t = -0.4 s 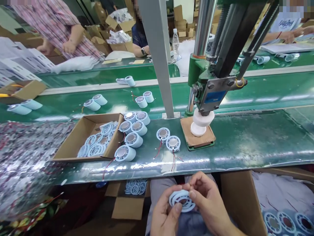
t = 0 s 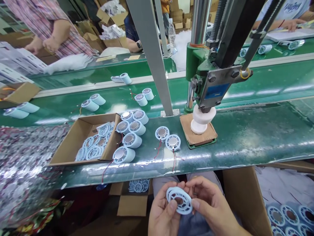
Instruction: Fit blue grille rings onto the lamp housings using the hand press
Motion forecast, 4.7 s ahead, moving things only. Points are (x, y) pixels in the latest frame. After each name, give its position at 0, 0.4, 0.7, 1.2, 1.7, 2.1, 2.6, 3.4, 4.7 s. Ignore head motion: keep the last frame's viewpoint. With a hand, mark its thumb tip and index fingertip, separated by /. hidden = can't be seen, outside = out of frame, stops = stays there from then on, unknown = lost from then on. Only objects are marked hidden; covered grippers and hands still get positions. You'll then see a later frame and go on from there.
blue grille ring: (177, 199) (177, 202) (178, 203) (179, 194) (177, 195) (175, 192) (177, 194) (173, 195) (113, 210)
blue grille ring: (181, 201) (181, 204) (182, 206) (183, 193) (181, 197) (179, 194) (180, 192) (202, 197) (141, 173)
left hand: (174, 200)/(171, 185) (175, 202)/(172, 190) (176, 206)/(173, 191) (164, 199)/(171, 176) (149, 201)/(167, 173) (149, 203)/(165, 174) (176, 208)/(166, 172) (176, 208)/(159, 181) (115, 216)/(107, 203)
right hand: (190, 202)/(186, 188) (189, 203)/(187, 192) (190, 207)/(187, 193) (187, 201)/(182, 179) (186, 216)/(181, 171) (186, 212)/(179, 172) (190, 206)/(178, 174) (190, 190)/(196, 182) (144, 170)/(134, 168)

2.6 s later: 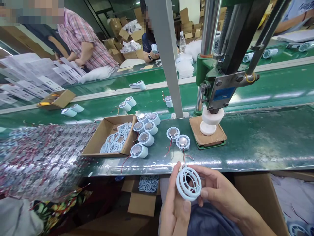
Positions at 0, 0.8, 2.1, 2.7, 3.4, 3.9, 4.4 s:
blue grille ring: (187, 186) (183, 187) (130, 197) (170, 189) (177, 195) (179, 197) (178, 204)
blue grille ring: (190, 182) (210, 190) (155, 167) (156, 152) stops
left hand: (187, 196)/(177, 166) (187, 198)/(171, 174) (132, 201)/(125, 191) (172, 197)/(163, 177) (188, 220)/(171, 179) (191, 225)/(175, 180) outside/(174, 184)
right hand: (200, 196)/(188, 168) (199, 184)/(205, 179) (156, 165)/(147, 163) (168, 190)/(163, 178) (184, 203)/(177, 179) (188, 207)/(179, 182) (189, 209)/(177, 185)

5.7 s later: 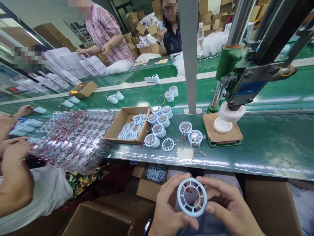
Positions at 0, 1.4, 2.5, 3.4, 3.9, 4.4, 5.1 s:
blue grille ring: (192, 197) (191, 193) (201, 156) (201, 156) (210, 126) (229, 118) (228, 120)
blue lamp housing with wires: (195, 138) (195, 138) (202, 160) (201, 160) (208, 130) (227, 122) (226, 123)
press lever with red knob: (300, 43) (300, 43) (300, 43) (300, 43) (300, 43) outside outside
left hand: outside/(189, 176) (194, 212)/(184, 180) (202, 164)/(197, 148) (200, 164)/(197, 148) (211, 134)/(208, 122) (231, 126)/(230, 114) (231, 131)/(224, 109)
right hand: (201, 208)/(192, 182) (198, 198)/(191, 188) (201, 160)/(204, 143) (204, 162)/(199, 144) unknown

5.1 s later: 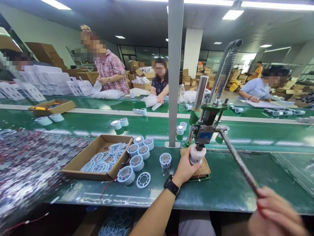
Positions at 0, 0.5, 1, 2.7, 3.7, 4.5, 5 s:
blue grille ring: (197, 154) (197, 155) (207, 152) hidden hidden hidden hidden
blue grille ring: (143, 180) (143, 180) (143, 180) hidden (168, 182) (156, 185) (153, 188)
blue lamp housing with wires: (196, 157) (197, 159) (206, 154) hidden hidden hidden hidden
blue lamp housing with wires: (165, 161) (165, 161) (165, 161) (161, 147) (158, 142) stops
blue lamp housing with wires: hidden hidden hidden (180, 180) (147, 163) stops
press lever with red knob: (243, 169) (232, 89) stops
left hand: (200, 165)/(194, 145) (188, 180)/(187, 162) (168, 166)/(167, 152) (152, 155)/(161, 142) (165, 191)/(178, 176) (155, 190)/(158, 176) (154, 195)/(153, 179)
right hand: (266, 209)/(242, 175) (217, 137)/(236, 122) (200, 153)/(209, 141) (180, 184)/(175, 176) unknown

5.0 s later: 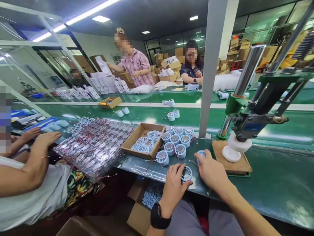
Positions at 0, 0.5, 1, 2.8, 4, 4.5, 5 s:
blue grille ring: (185, 174) (188, 182) (201, 199) hidden hidden hidden hidden
blue grille ring: hidden hidden hidden hidden (199, 192) (206, 205) (204, 202)
left hand: (187, 181)/(186, 166) (193, 192)/(185, 170) (211, 228)/(192, 181) (154, 184)/(151, 183) (194, 200)/(194, 186) (200, 202)/(199, 186) (202, 215)/(195, 188)
right hand: (200, 165)/(194, 158) (207, 190)/(204, 175) (208, 203)/(198, 191) (214, 181)/(210, 177) (205, 189)/(195, 182) (208, 191)/(201, 193) (212, 202)/(201, 188)

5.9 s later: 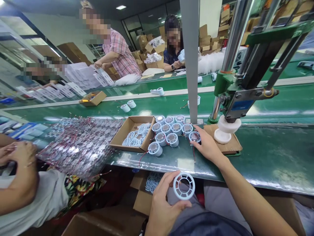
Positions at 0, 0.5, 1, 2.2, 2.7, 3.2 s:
blue grille ring: (184, 186) (183, 180) (199, 162) (229, 131) stops
blue lamp housing with wires: (195, 138) (199, 162) (200, 166) (227, 135) stops
press lever with red knob: (287, 52) (287, 52) (287, 52) (299, 22) (308, 15) outside
left hand: (192, 203)/(180, 173) (192, 193)/(182, 168) (201, 169)/(197, 155) (231, 138)/(227, 126) (229, 141)/(220, 121) (166, 127)/(166, 120)
right hand: (192, 141)/(190, 125) (201, 165)/(197, 146) (203, 173)/(200, 150) outside unknown

